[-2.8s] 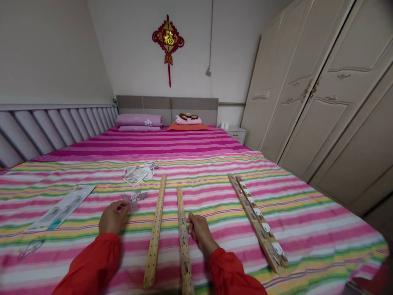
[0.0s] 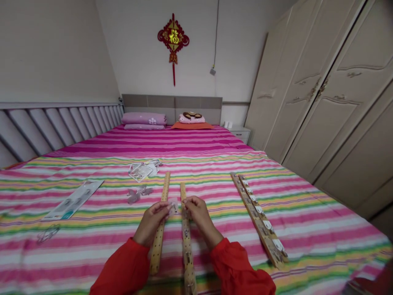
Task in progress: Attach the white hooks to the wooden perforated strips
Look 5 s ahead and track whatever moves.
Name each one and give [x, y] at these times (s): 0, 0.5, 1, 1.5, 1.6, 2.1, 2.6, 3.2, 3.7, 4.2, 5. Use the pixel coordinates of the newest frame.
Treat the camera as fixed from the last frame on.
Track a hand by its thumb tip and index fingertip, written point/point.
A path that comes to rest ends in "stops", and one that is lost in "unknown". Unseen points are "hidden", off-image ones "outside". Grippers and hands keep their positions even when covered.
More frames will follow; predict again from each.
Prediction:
clear adhesive hook: [173, 208] [183, 203] [185, 206] [184, 199] [186, 194] [184, 199] [184, 201] stops
left hand: [172, 206]/[171, 204] [181, 206]/[185, 203] [183, 203]/[181, 191] [185, 190]/[182, 186] [185, 191]/[183, 191] [183, 196]/[182, 197] [182, 199]/[180, 199] [183, 201]/[183, 197] [183, 202]/[185, 198] [153, 194]/[156, 190] [158, 186]/[156, 185]
right hand: [183, 199]/[185, 205] [183, 201]/[183, 204] [185, 206]/[186, 200] [186, 197]/[186, 203] [187, 194]/[187, 198] [186, 198]/[189, 199] [186, 200]/[189, 202] [187, 201]/[187, 199] [184, 201]/[180, 197] unknown

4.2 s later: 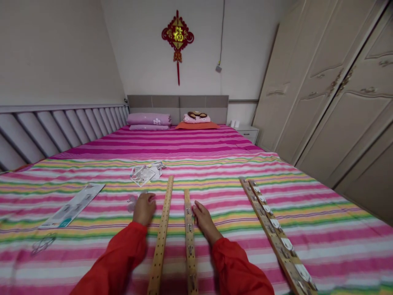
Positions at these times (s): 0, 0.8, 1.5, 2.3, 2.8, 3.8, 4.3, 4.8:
clear adhesive hook: hidden [161, 197] [188, 198] stops
left hand: [154, 201]/[157, 197] [159, 194]/[157, 192] [187, 193]/[184, 190] [184, 192]/[184, 191] [184, 194]/[182, 192] unknown

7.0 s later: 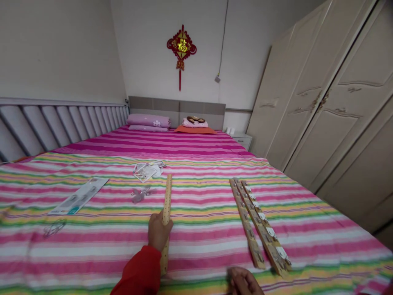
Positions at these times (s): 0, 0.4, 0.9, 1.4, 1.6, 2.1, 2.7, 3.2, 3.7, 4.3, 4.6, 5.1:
light perforated wooden strip: [166, 219] [180, 223] stops
clear adhesive hook: hidden hidden [134, 201] [137, 203] [148, 213] [163, 229] [176, 253] [178, 256] stops
left hand: [169, 218]/[169, 217] [184, 223]/[183, 219] [138, 199]/[133, 197] [141, 202]/[140, 202] [146, 215]/[145, 214] [156, 239]/[158, 236] [169, 271]/[176, 267] [166, 261]/[168, 253] [176, 259]/[173, 254] [177, 256]/[174, 257] stops

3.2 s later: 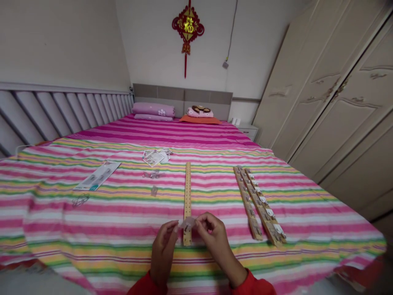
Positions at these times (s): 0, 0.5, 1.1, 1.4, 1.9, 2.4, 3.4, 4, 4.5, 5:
clear adhesive hook: [154, 191] [154, 191] [154, 191] [154, 191] [154, 191] [154, 191] [154, 191] [154, 191] [158, 194] [187, 215]
left hand: [178, 227]/[178, 222] [186, 226]/[183, 223] [186, 225]/[183, 227] [186, 226]/[183, 228] [186, 223]/[184, 228] [189, 218]/[185, 229] [193, 209]/[189, 222] [154, 189]/[147, 190] [156, 196]/[154, 197] [177, 218]/[183, 216]
right hand: [196, 220]/[198, 225] [193, 213]/[195, 215] [189, 217]/[192, 218] [189, 217]/[192, 217] [189, 216]/[192, 218] [192, 224]/[191, 238] [194, 224]/[195, 234] [200, 229]/[197, 238] [207, 224]/[205, 234] [204, 216]/[200, 221]

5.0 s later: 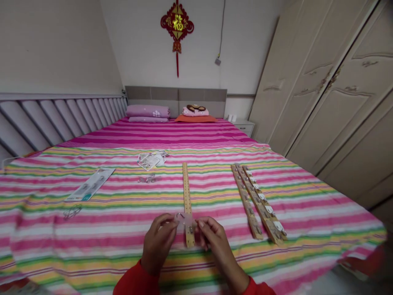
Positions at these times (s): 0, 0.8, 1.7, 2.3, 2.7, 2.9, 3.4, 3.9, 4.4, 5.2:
clear adhesive hook: [183, 220] [189, 223] [191, 235] [189, 233] [191, 225] [190, 214] [190, 208] stops
left hand: [172, 225]/[179, 223] [186, 229]/[183, 229] [184, 240]/[193, 245] [176, 230]/[185, 233] [181, 222]/[186, 217] [187, 210]/[187, 205] [187, 202]/[186, 200] [187, 202]/[186, 201] [186, 202]/[186, 200] [190, 205]/[183, 200]
right hand: [200, 221]/[197, 225] [199, 225]/[196, 219] [194, 240]/[196, 237] [196, 231]/[197, 238] [197, 226]/[198, 232] [196, 216]/[197, 222] [193, 209]/[196, 215] stops

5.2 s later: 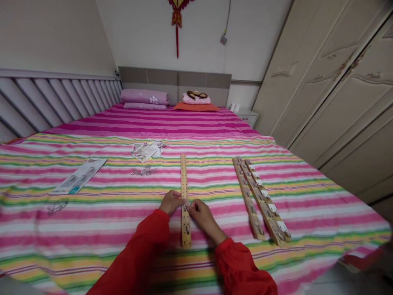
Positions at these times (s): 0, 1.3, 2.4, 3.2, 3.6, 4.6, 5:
clear adhesive hook: hidden [141, 173] [168, 198] [184, 206] [185, 206] [185, 213] [186, 204]
left hand: [187, 201]/[179, 195] [149, 173]/[146, 174] [168, 203]/[166, 202] [182, 211]/[184, 213] [182, 210]/[181, 212] [184, 208]/[184, 213] [184, 198]/[183, 197]

